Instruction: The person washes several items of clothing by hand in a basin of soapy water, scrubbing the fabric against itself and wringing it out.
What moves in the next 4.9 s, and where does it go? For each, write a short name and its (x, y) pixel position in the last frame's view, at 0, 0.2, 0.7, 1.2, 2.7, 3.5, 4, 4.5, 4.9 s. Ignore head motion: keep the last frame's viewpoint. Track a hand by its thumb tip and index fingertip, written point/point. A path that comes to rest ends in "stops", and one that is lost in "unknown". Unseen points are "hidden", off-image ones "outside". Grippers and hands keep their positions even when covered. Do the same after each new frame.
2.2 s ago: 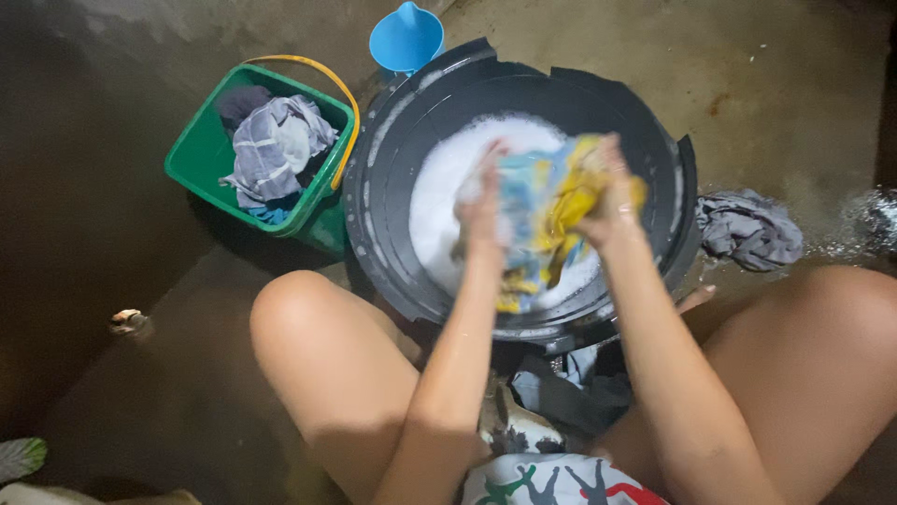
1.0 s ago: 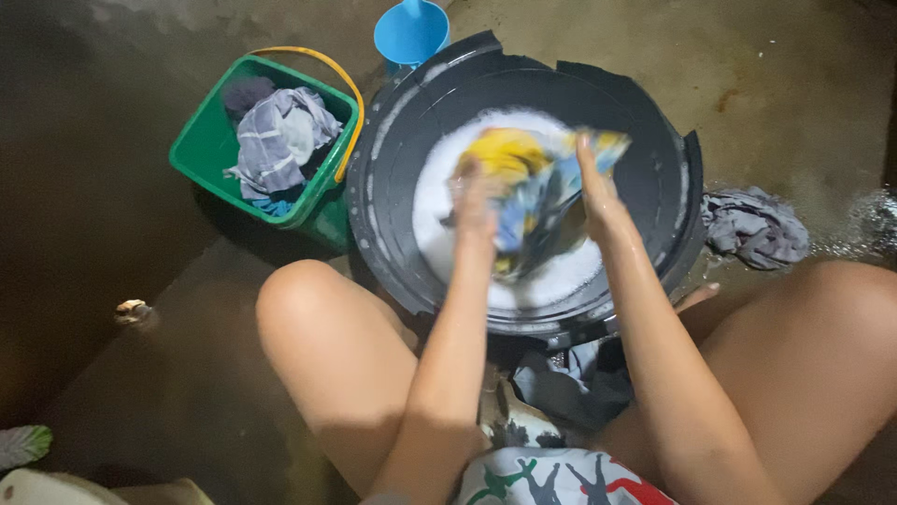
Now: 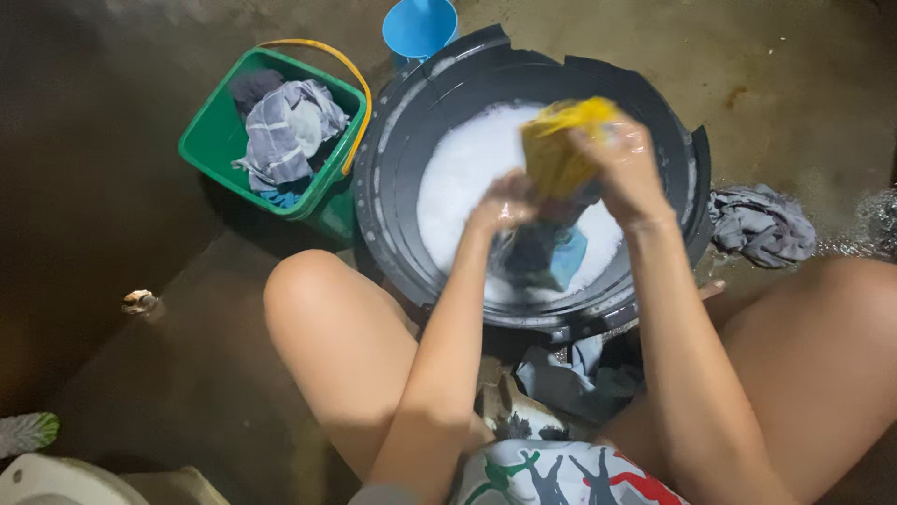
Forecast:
yellow and blue patterned garment: (558, 189) (552, 199) (549, 217) (569, 191) (562, 189) (544, 202) (584, 164) (565, 192) (567, 191)
left hand: (530, 195)/(530, 173) (496, 200)/(494, 178) (547, 147)/(544, 146) (562, 199)/(544, 151) (536, 188)/(540, 180) (555, 170)/(522, 145) (559, 180)/(555, 168) (498, 204)/(502, 207) (541, 190)/(511, 159)
right hand: (575, 133)/(571, 116) (671, 118)/(641, 110) (566, 162)/(563, 172) (587, 170)/(583, 151) (578, 172)/(572, 186) (563, 191)/(567, 196) (605, 155)/(592, 151) (602, 151)/(595, 149) (597, 145)/(577, 146)

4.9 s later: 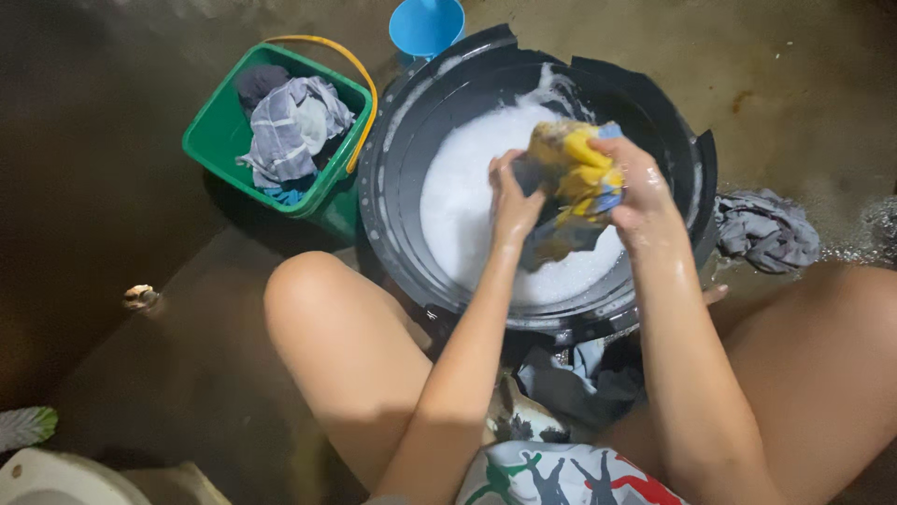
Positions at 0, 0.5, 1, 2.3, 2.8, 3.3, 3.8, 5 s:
yellow and blue patterned garment: (569, 189) (555, 202) (551, 204) (527, 212) (576, 202) (585, 192) (584, 214) (570, 204)
left hand: (543, 188)/(514, 158) (515, 192)/(518, 192) (508, 154)/(492, 145) (508, 169)/(510, 152) (550, 179)/(543, 175) (506, 192)/(489, 177) (520, 203)/(535, 209) (492, 172)/(483, 169)
right hand: (601, 144)/(580, 145) (570, 213)/(582, 191) (598, 158)/(586, 155) (568, 190)/(566, 196) (596, 149)/(584, 151) (653, 130)/(639, 117) (651, 139)/(624, 140) (659, 125)/(651, 132)

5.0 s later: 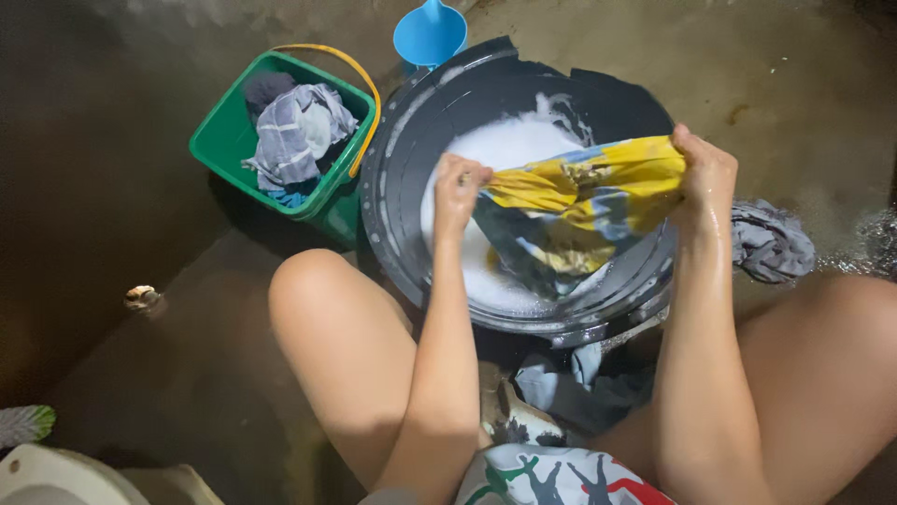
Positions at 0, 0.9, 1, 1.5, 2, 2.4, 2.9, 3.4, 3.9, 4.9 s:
yellow and blue patterned garment: (577, 208) (578, 200) (579, 196) (575, 212) (564, 220) (559, 208) (576, 204) (569, 171) (580, 195) (602, 205)
left hand: (500, 173)/(492, 170) (488, 157)/(486, 135) (471, 141)/(458, 112) (537, 207)/(526, 169) (554, 162)/(554, 171) (552, 178)/(537, 122) (579, 200)/(564, 175) (545, 173)/(533, 150) (552, 218)/(525, 185) (545, 199)/(531, 164)
right hand: (669, 131)/(661, 138) (669, 136)/(664, 130) (691, 130)/(681, 127) (657, 127)/(632, 136) (572, 165)/(575, 175) (549, 184)/(572, 145) (603, 168)/(607, 163) (594, 173)/(574, 168) (582, 158)/(600, 132) (623, 140)/(595, 142)

